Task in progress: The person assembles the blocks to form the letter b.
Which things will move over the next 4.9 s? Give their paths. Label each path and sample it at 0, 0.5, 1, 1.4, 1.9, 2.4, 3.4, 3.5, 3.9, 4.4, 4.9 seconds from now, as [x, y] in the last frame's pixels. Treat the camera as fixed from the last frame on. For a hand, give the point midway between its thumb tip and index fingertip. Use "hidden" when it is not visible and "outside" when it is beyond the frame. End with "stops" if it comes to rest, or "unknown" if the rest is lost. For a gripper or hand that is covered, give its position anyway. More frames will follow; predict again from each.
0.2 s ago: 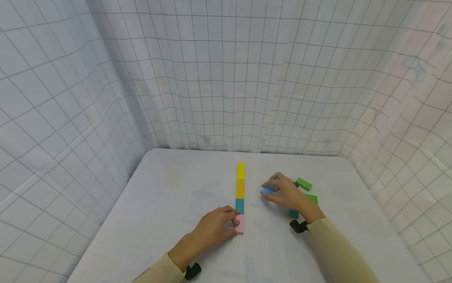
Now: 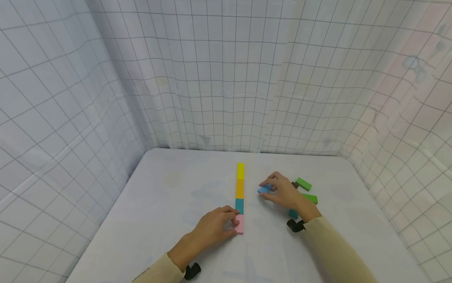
light blue block: [265, 189] [259, 189] [256, 189] [255, 189] stops
right hand: [253, 192] [246, 191] [245, 190] [246, 190] [244, 190] [243, 190] [243, 191] [243, 191] [244, 191] [250, 190] [262, 193]

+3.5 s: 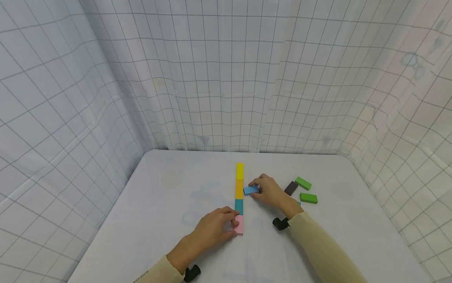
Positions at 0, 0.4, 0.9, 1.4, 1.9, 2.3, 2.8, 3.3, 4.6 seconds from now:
right hand: [243, 191] [244, 191] [249, 190] [262, 193] [270, 203] [275, 209] [280, 213] [281, 215] [280, 211]

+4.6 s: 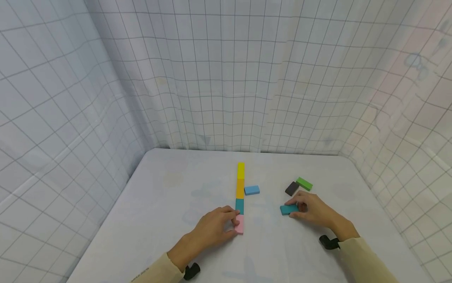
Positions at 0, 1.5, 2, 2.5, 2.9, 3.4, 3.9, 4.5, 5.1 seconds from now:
teal block: [289, 209] [283, 199] [280, 193] [276, 190] [273, 190] [270, 191] stops
right hand: [281, 211] [274, 200] [272, 195] [267, 191] [265, 191] [261, 191] stops

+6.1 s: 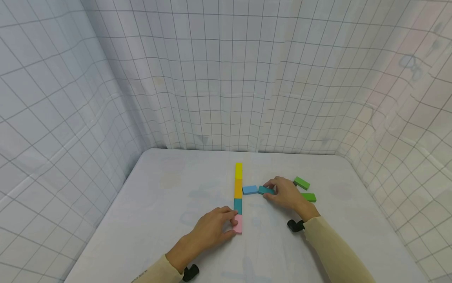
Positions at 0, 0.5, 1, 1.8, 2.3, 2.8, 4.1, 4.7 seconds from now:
dark brown block: hidden hidden [287, 190] [287, 190] [289, 190] [290, 192] [287, 197] [282, 204]
right hand: [257, 192] [259, 191] [263, 192] [273, 191] [276, 192] [278, 194] [275, 198] [270, 202]

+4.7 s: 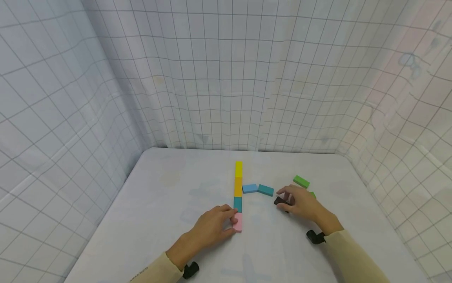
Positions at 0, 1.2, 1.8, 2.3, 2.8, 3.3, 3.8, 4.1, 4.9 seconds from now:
right hand: [270, 200] [273, 208] [272, 206] [271, 205] [271, 205] [270, 205] [270, 204] [274, 203] [286, 198]

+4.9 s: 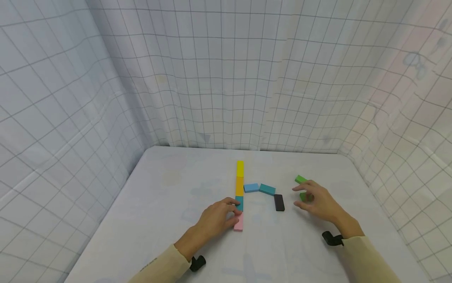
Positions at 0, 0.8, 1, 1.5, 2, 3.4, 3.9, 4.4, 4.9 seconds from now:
green block: [307, 197] [307, 197] [309, 197] [309, 197] [307, 196] [305, 196] [302, 196] [297, 196] [289, 200]
right hand: [288, 198] [295, 197] [296, 198] [297, 198] [298, 198] [296, 197] [293, 197] [288, 198] [279, 202]

